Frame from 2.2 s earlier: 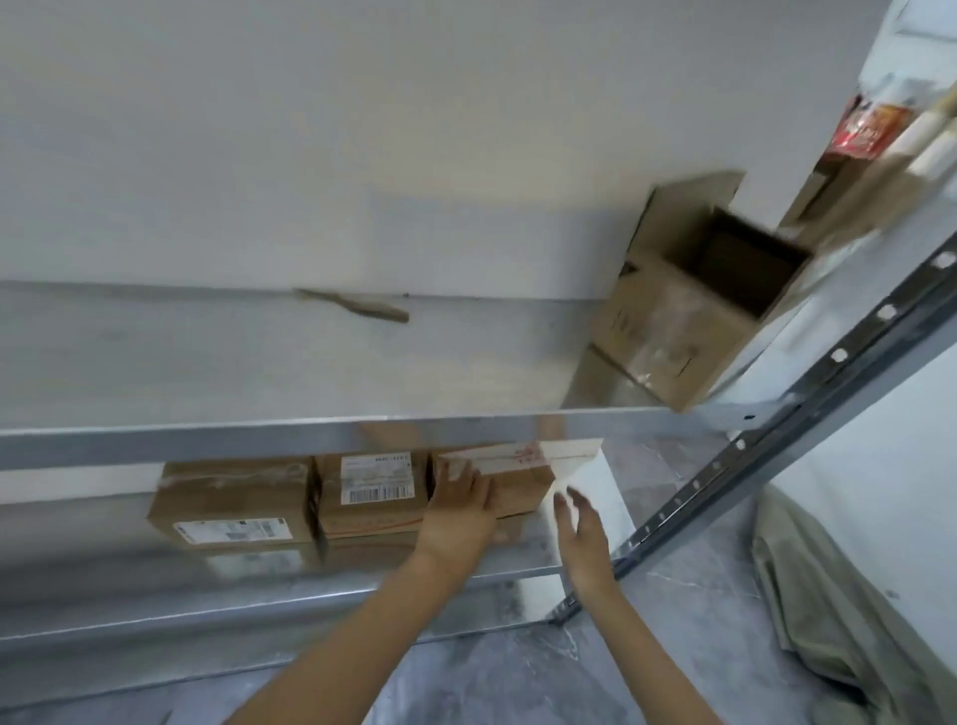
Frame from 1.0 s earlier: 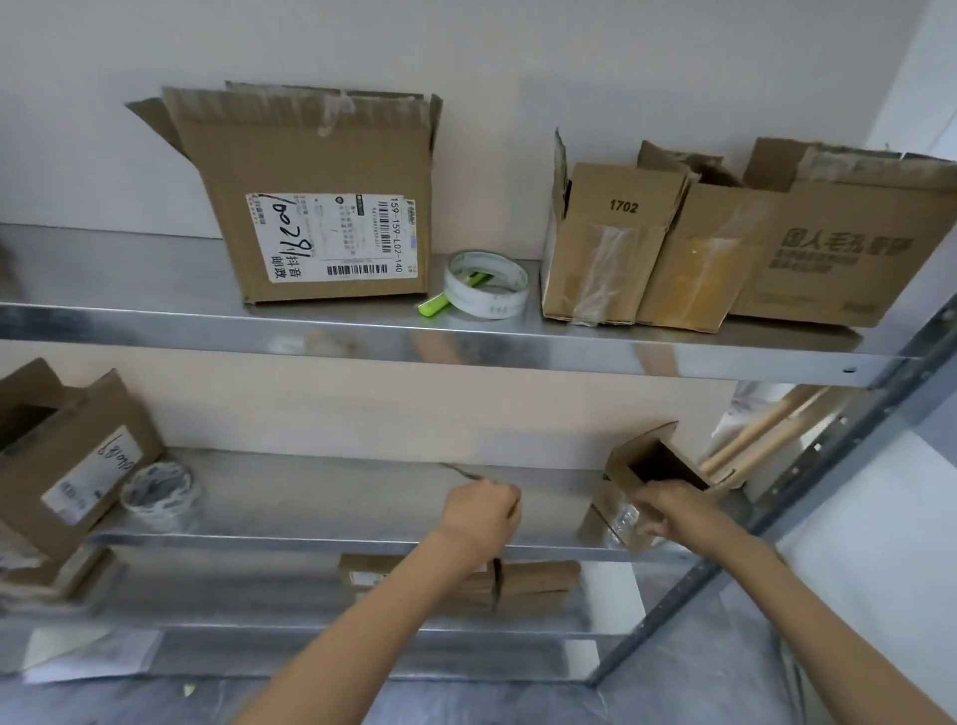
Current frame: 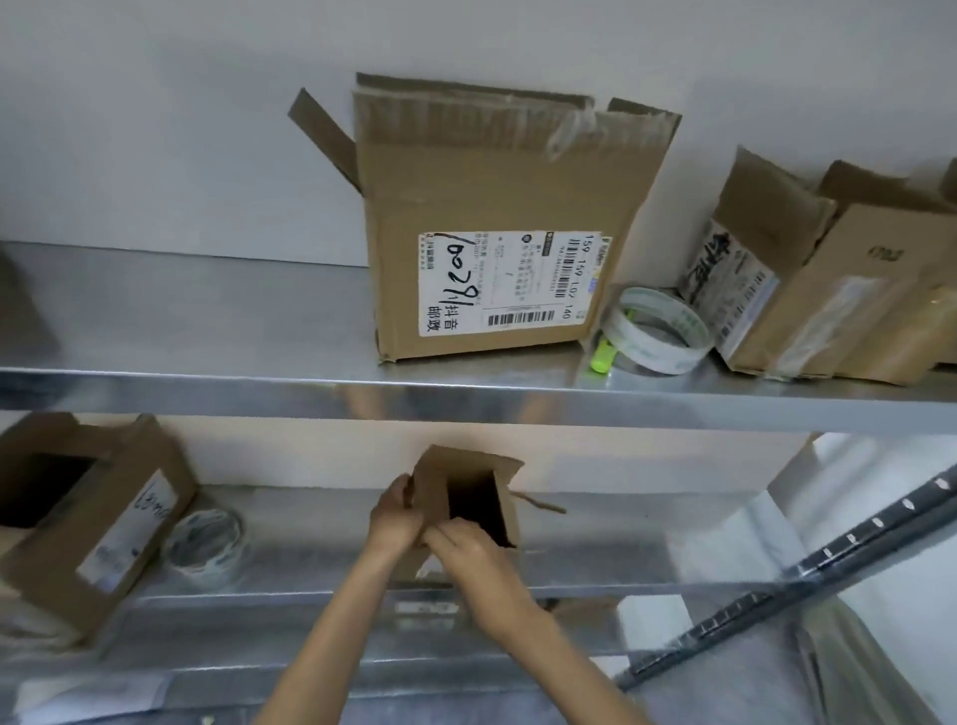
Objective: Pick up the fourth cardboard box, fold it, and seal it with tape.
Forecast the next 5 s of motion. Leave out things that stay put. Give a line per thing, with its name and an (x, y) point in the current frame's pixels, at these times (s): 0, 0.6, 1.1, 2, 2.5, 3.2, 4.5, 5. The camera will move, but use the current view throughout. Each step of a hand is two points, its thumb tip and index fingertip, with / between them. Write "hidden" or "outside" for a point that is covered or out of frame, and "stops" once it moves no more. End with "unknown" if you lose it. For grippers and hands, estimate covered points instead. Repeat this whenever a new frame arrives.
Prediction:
small cardboard box with barcode: (464, 511) (457, 531) (461, 530) (468, 529) (466, 530) (451, 521) stops
roll of clear tape with white core: (658, 330) (658, 330) (658, 330) (646, 321) (652, 316) (638, 326) (517, 586) (523, 511)
left hand: (427, 493)/(420, 486) (430, 479)/(413, 484) (442, 541)/(433, 479) (491, 521)/(508, 510) (488, 527)/(503, 520) (619, 366)/(590, 351) (492, 550)/(498, 551) (431, 505)/(440, 493)
right hand: (433, 585)/(415, 558) (474, 532)/(492, 494) (496, 546)/(493, 511) (633, 352)/(622, 305) (636, 319)/(629, 315) (620, 333)/(618, 334) (512, 598)/(500, 536) (494, 513)/(486, 468)

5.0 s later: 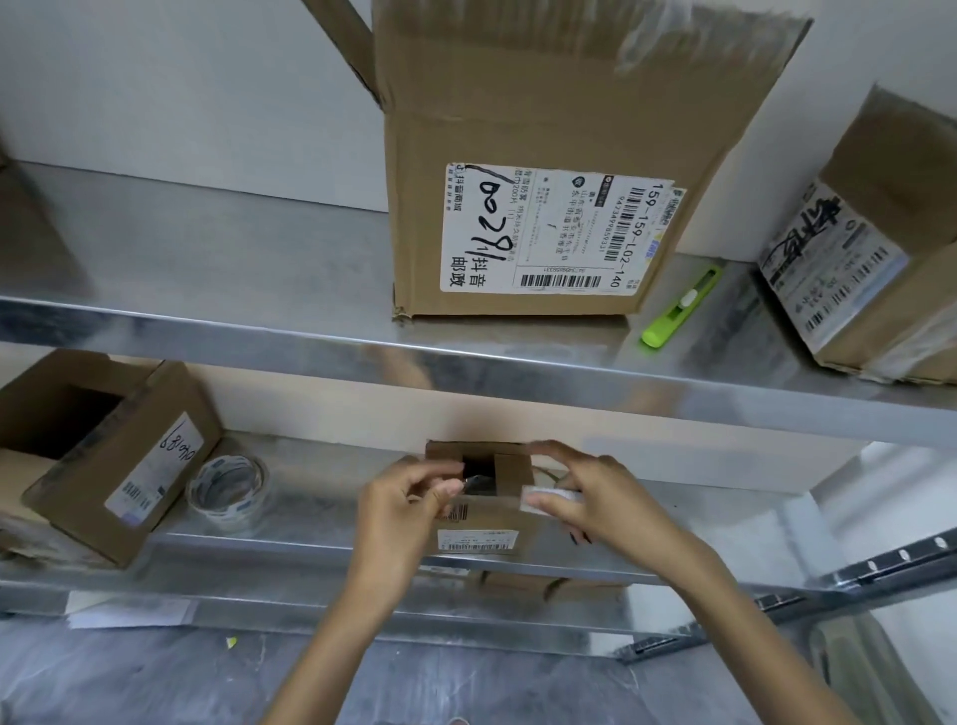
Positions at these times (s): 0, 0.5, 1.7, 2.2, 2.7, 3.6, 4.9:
roll of clear tape with white core: (552, 495) (555, 533) (566, 493) (555, 504) (553, 509) (553, 501) (552, 509)
left hand: (454, 479)/(465, 468) (455, 493)/(450, 494) (438, 471)/(432, 479) (436, 469)/(438, 481) (457, 454)/(441, 414) (525, 526)/(533, 429) (511, 470)/(467, 448)
right hand: (521, 494)/(515, 446) (508, 498)/(506, 506) (538, 469)/(580, 488) (534, 475)/(560, 503) (533, 474)/(557, 505) (536, 471)/(552, 502) (525, 477)/(551, 510)

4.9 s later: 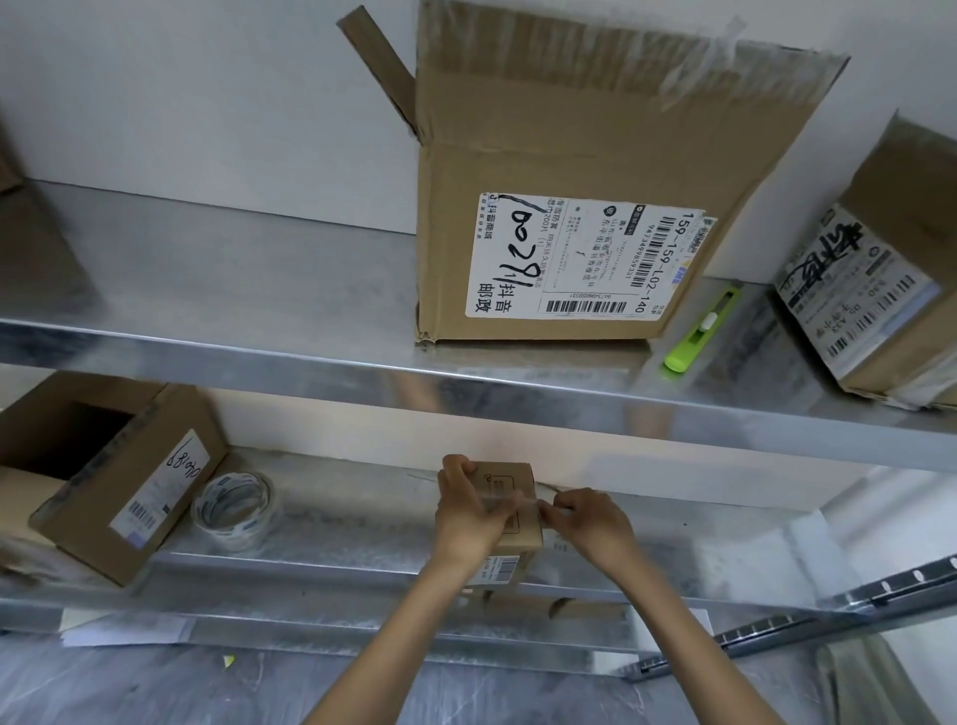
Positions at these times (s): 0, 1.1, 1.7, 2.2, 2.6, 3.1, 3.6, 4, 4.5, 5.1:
small cardboard box with barcode: (499, 523) (529, 525) (501, 525) (502, 526) (503, 527) (501, 526) (511, 512) (500, 512) (507, 514) (504, 556)
roll of clear tape with white core: (561, 526) (551, 502) (591, 497) (577, 520) (576, 525) (579, 530) (609, 467) (570, 496) (566, 504) (476, 506)
left hand: (524, 490)/(479, 467) (526, 558)/(512, 480) (475, 566)/(460, 495) (505, 487)/(462, 456) (514, 549)/(480, 501) (553, 563)/(560, 477) (515, 546)/(493, 465) (495, 553)/(473, 474) (543, 495)/(495, 440) (459, 494)/(475, 496)
right hand: (536, 496)/(564, 531) (565, 489)/(591, 515) (561, 483)/(609, 508) (555, 500)/(591, 524) (555, 500)/(577, 526) (557, 503)/(581, 534) (576, 454)/(613, 484) (552, 485)/(589, 504) (539, 481)/(573, 507) (461, 495)/(483, 511)

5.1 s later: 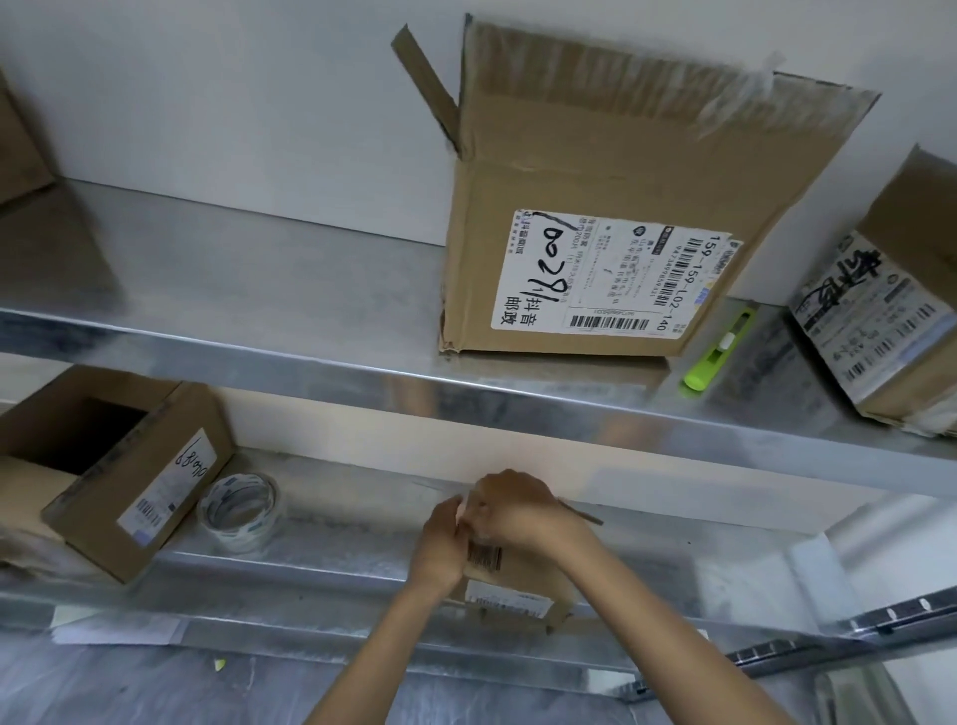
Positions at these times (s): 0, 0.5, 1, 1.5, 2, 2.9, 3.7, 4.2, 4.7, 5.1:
small cardboard box with barcode: (508, 568) (510, 565) (507, 559) (519, 569) (540, 578) (497, 557) (501, 551) (514, 547) stops
roll of clear tape with white core: (481, 516) (513, 523) (545, 517) stops
green utility knife: (719, 350) (719, 350) (719, 350) (719, 350) (698, 358) (561, 601) (523, 586) (519, 580) (516, 596) (518, 586)
left hand: (466, 504)/(481, 506) (459, 503)/(462, 525) (466, 493)/(467, 502) (492, 507)/(495, 515) (530, 503)/(514, 516) (484, 521)/(488, 520) (483, 519)/(486, 522) (478, 521)/(480, 524) stops
right hand: (469, 505)/(491, 522) (494, 527)/(517, 542) (515, 535)/(522, 531) (557, 521)/(556, 520) (750, 366)/(696, 316) (533, 578)/(534, 543) (504, 545)/(512, 532) (498, 536)/(500, 544) (500, 556)/(499, 558) (497, 544)/(498, 550)

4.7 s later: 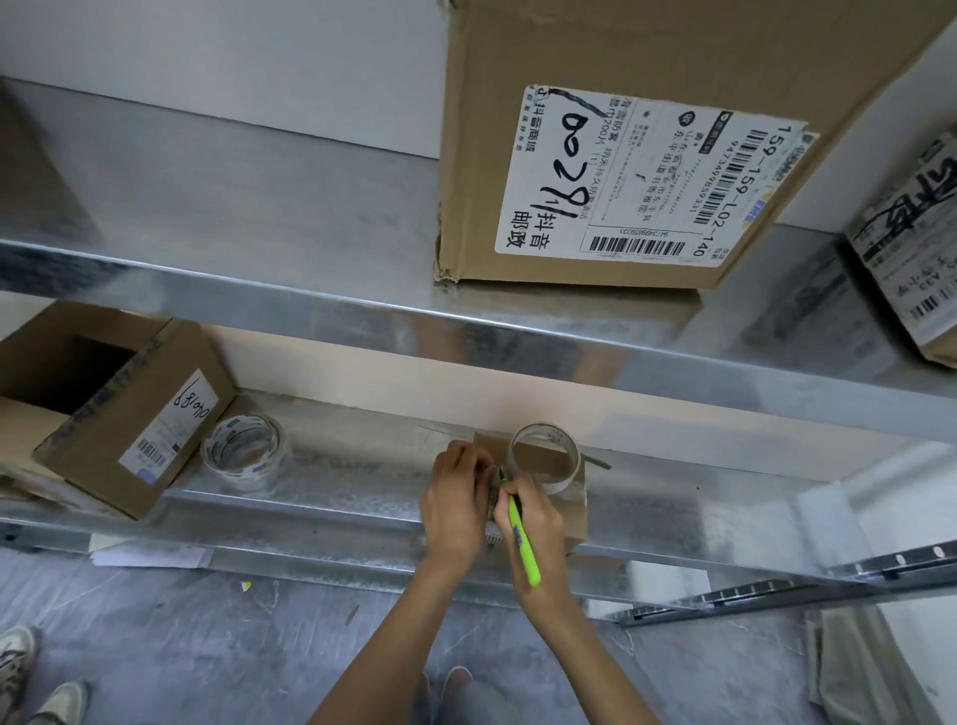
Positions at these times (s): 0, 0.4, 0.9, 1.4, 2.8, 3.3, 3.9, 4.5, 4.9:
small cardboard box with barcode: (523, 490) (524, 491) (525, 493) (538, 508) (512, 497) (513, 489) (537, 525) stops
roll of clear tape with white core: (543, 457) (543, 457) (543, 457) (543, 457) (549, 451) (562, 470) (615, 500) (563, 518) (571, 487)
green utility knife: (522, 538) (524, 528) (537, 545) (784, 606) (755, 288) stops
left hand: (484, 467)/(485, 469) (484, 468)/(485, 470) (485, 467)/(488, 466) (492, 465)/(503, 449) (476, 464)/(475, 446) (471, 457)/(478, 449) (573, 466)/(578, 462) (543, 462)/(549, 469) (507, 468)/(506, 482)
right hand: (506, 500)/(505, 502) (503, 489)/(504, 494) (514, 497)/(512, 504) (693, 528)/(712, 507) (516, 479)/(507, 467) (524, 480)/(513, 473) (595, 486)/(600, 492) (560, 528)/(563, 473) (548, 489)/(555, 471)

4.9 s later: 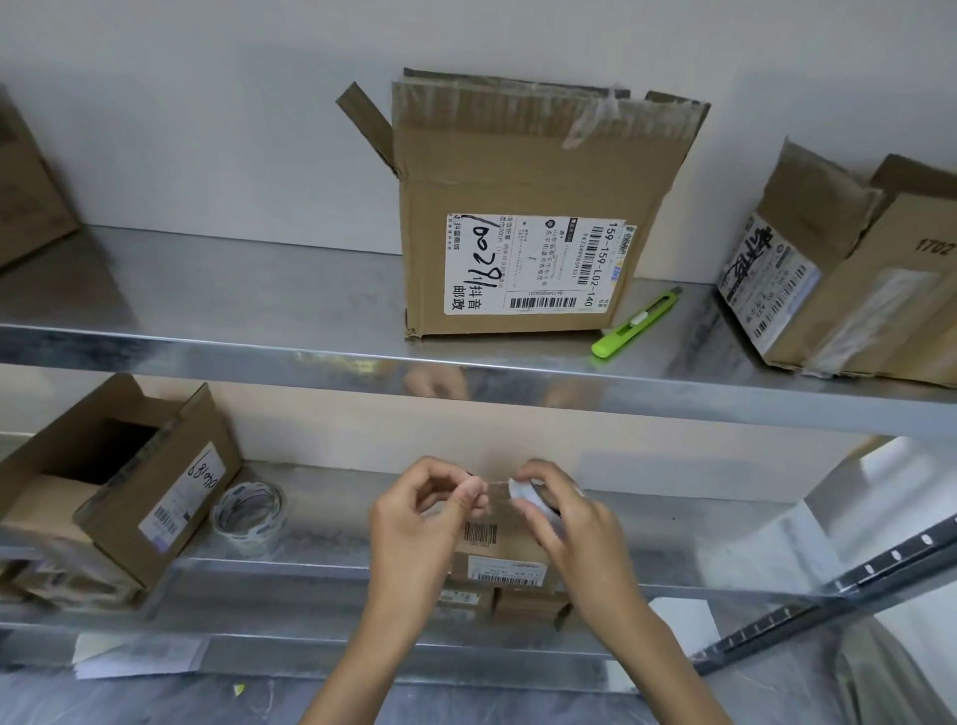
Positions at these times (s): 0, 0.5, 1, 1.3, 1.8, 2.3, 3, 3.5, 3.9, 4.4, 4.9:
small cardboard box with barcode: (501, 541) (501, 541) (501, 541) (501, 541) (501, 541) (501, 541) (515, 516) (507, 518) (512, 504) (505, 516) (516, 529)
roll of clear tape with white core: (535, 505) (537, 493) (548, 500) (558, 500) (616, 509) (673, 322) (704, 326) stops
left hand: (473, 482)/(471, 491) (465, 484)/(464, 504) (512, 491)/(513, 477) (520, 492)/(531, 477) (560, 494)/(534, 480) (547, 477)/(553, 487) (467, 496)/(473, 495) (454, 502)/(465, 501) (482, 479)/(479, 468) (467, 484)/(492, 499) (468, 503)/(467, 491)
right hand: (509, 499)/(513, 483) (513, 491)/(520, 489) (518, 496)/(528, 493) (523, 491)/(537, 487) (608, 502)/(623, 469) (667, 321)/(681, 318) (475, 537)/(477, 508) (522, 544)/(550, 476) (476, 537)/(472, 481) (506, 542)/(546, 475) (473, 564)/(482, 517)

